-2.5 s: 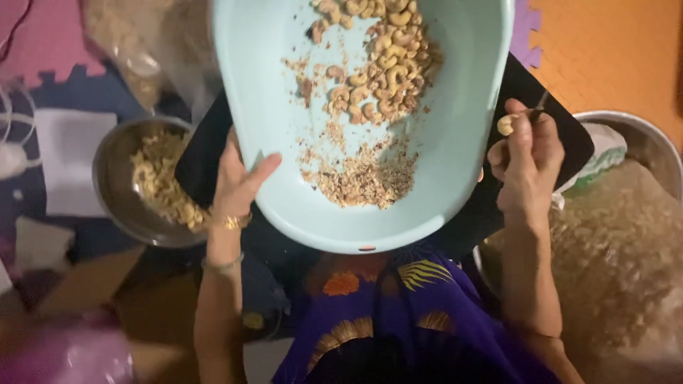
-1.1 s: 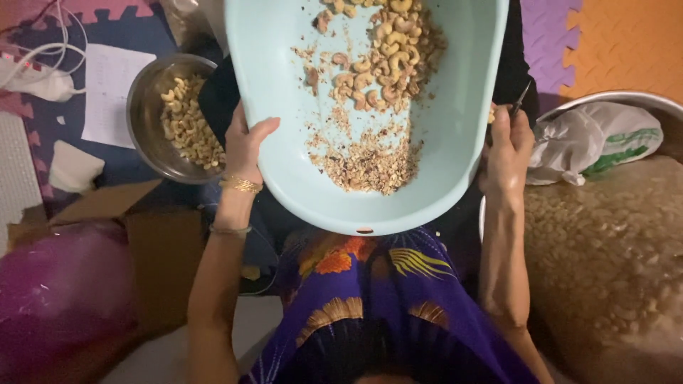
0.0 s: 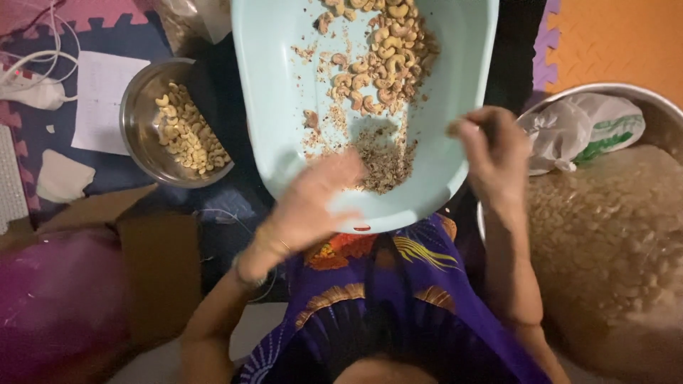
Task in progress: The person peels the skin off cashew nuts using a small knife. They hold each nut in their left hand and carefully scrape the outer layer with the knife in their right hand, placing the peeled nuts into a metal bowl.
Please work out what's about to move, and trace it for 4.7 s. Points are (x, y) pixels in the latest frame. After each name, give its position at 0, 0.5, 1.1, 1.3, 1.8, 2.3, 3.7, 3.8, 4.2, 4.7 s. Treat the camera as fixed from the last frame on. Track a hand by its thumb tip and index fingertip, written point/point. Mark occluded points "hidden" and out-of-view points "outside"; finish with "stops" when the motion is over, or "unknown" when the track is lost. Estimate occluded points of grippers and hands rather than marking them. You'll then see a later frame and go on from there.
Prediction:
light blue plastic basin: (365, 75) (362, 92) (366, 95) (365, 102) stops
small black-handled knife: hidden (402, 68) (391, 59) (388, 113) (373, 132) (367, 132) (375, 143) (376, 142) (383, 144) (387, 141)
cashew nut: (452, 129) (416, 124) (372, 119) (356, 117) (339, 129) (334, 114) (336, 118) (337, 117) (340, 116) (346, 113)
left hand: (364, 214)/(366, 170) (361, 224)/(370, 224) (367, 269)/(381, 230) (331, 152)/(321, 110) (327, 129)/(335, 118) (324, 124)/(329, 100) (330, 132)/(333, 118) (331, 131)/(334, 117) (335, 131)/(339, 121) (346, 128)/(343, 115)
right hand: (460, 121)/(458, 125) (399, 71)/(402, 79) (377, 70)/(400, 81) (360, 125)/(370, 122) (337, 138)/(346, 134) (365, 136)/(352, 116) (368, 145)/(356, 135) (369, 146)/(357, 135) (374, 142)/(361, 129) (382, 133)/(369, 118)

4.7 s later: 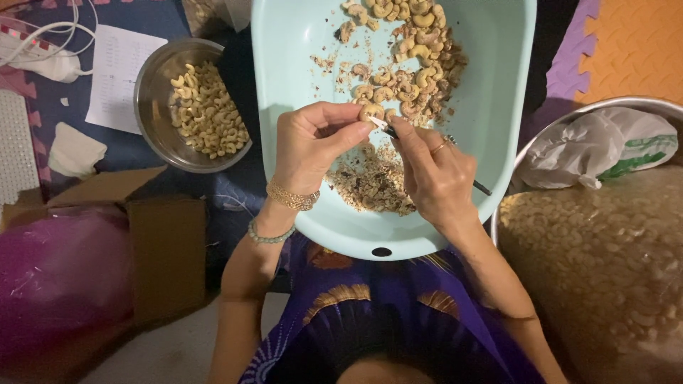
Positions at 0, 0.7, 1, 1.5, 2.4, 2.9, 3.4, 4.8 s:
small black-handled knife: (411, 145) (417, 142) (416, 143) (415, 143) (421, 144) (421, 135) (426, 146) (420, 162)
cashew nut: (370, 112) (383, 113) (381, 113) (379, 114) (375, 114) (387, 131) (387, 144) (377, 139)
left hand: (369, 128)/(367, 114) (374, 128)/(377, 112) (372, 127)/(377, 112) (371, 129)/(376, 116) (363, 127)/(371, 107) (379, 141)/(384, 122) (373, 152)/(383, 135) (372, 152)/(380, 132)
right hand: (406, 136)/(394, 119) (413, 133)/(403, 130) (411, 136)/(405, 132) (410, 133)/(401, 134) (414, 138)/(407, 135) (399, 134)/(401, 113) (405, 144)/(403, 127) (405, 158)/(393, 149)

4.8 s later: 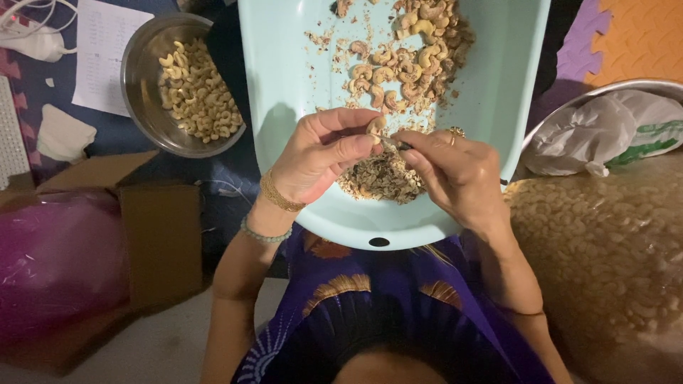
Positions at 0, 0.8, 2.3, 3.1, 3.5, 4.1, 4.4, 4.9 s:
small black-handled knife: (422, 153) (424, 150) (425, 145) (427, 135) (426, 140) (428, 129) (424, 130) (417, 146)
cashew nut: (376, 128) (382, 128) (375, 124) (372, 112) (376, 119) (382, 126) (371, 117) (376, 121)
left hand: (370, 141)/(379, 120) (375, 142)/(385, 118) (366, 138)/(374, 118) (365, 127)/(363, 100) (372, 132)/(377, 112) (378, 132)/(389, 116) (362, 123)/(374, 101) (372, 138)/(381, 109)
right hand: (406, 148)/(393, 138) (416, 147)/(399, 140) (408, 139)/(399, 125) (406, 132)/(400, 118) (392, 134)/(398, 105) (400, 123)/(392, 113) (415, 131)/(394, 107) (402, 144)/(385, 132)

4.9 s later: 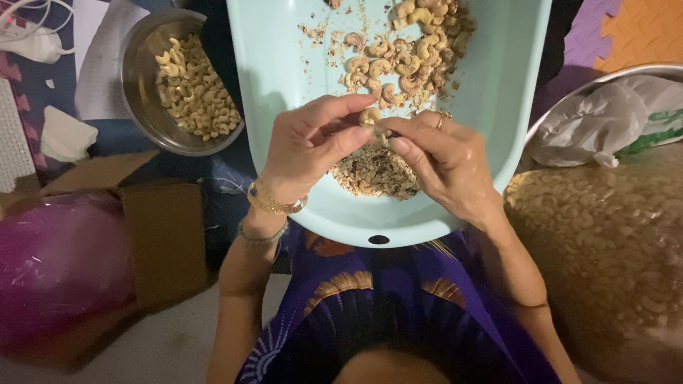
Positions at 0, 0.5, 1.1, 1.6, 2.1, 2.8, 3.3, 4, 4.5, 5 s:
small black-handled knife: (413, 141) (416, 143) (418, 147) (416, 147) (417, 143) (414, 148) (414, 146) (431, 132) (415, 133) (425, 136)
cashew nut: (369, 116) (371, 124) (376, 126) (373, 126) (367, 123) (367, 124) (366, 126) (356, 117) (369, 117) (379, 128)
left hand: (366, 134)/(374, 104) (369, 141)/(378, 114) (370, 143)/(378, 116) (362, 140)/(369, 114) (363, 139)/(367, 114) (359, 143)/(366, 124) (363, 144)/(368, 123) (353, 135)/(362, 117) (370, 128)/(375, 105) (372, 136)/(381, 122)
right hand: (398, 139)/(380, 127) (399, 142)/(386, 126) (399, 146)/(381, 134) (397, 147)/(379, 136) (393, 141)/(384, 128) (402, 146)/(383, 138) (399, 143)/(384, 133) (420, 132)/(405, 118) (379, 126)/(379, 108) (380, 135)/(386, 118)

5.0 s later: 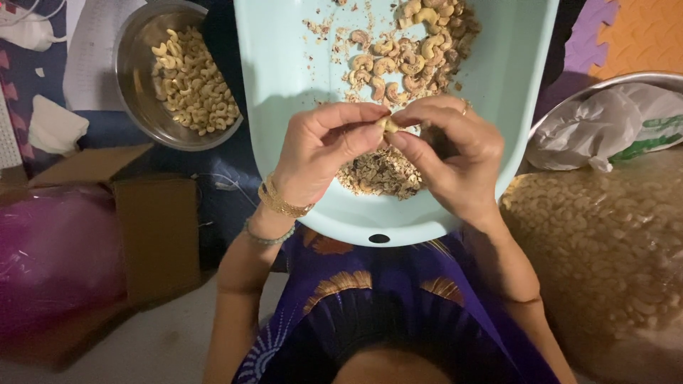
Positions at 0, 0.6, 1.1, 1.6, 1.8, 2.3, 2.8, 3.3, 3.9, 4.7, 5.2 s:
small black-handled knife: (434, 135) (440, 133) (417, 145) (421, 142) (426, 139) (431, 127) (422, 128) (418, 131) (420, 133) (408, 142) (408, 142)
cashew nut: (387, 126) (389, 129) (372, 117) (370, 116) (370, 113) (376, 118) (376, 127) (365, 117) (378, 115) (369, 105) (374, 104)
left hand: (381, 134)/(389, 120) (373, 135)/(387, 115) (357, 126)/(370, 102) (361, 127)/(369, 104) (359, 124)/(369, 105) (362, 130)/(376, 104) (373, 142)/(381, 119) (359, 136)/(373, 95) (371, 126)/(376, 104) (354, 119)/(357, 103) (356, 118)/(361, 105)
right hand: (388, 133)/(395, 116) (395, 126)/(400, 108) (405, 137)/(391, 122) (402, 133)/(395, 117) (407, 129)/(398, 111) (407, 122)/(399, 103) (383, 121)/(384, 118) (391, 124)/(382, 103) (387, 128)/(387, 107) (399, 137)/(390, 125) (394, 132)/(385, 122)

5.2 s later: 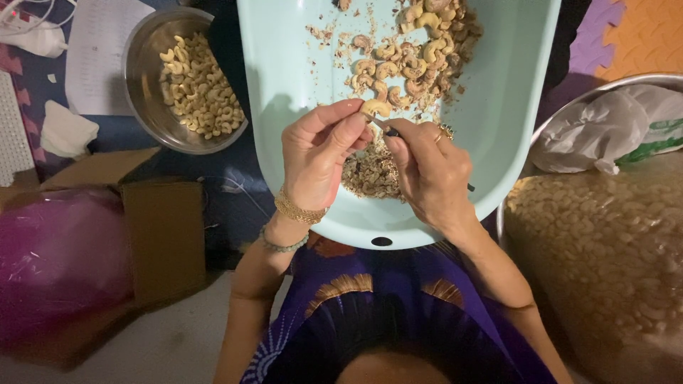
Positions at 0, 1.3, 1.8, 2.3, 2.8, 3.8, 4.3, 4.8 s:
small black-handled knife: (409, 145) (409, 136) (407, 137) (406, 139) (405, 139) (488, 128) (499, 131) (495, 133)
left hand: (357, 122)/(362, 109) (358, 118)/(359, 103) (362, 122)/(362, 105) (360, 121)/(362, 103) (360, 118)/(363, 102) (176, 71)/(176, 70) outside outside
right hand: (394, 136)/(386, 126) (399, 128)/(389, 116) (406, 129)/(382, 125) (407, 128)/(385, 124) (402, 129)/(382, 126) (511, 106)/(483, 103) (521, 109)/(493, 107) (517, 111)/(486, 108)

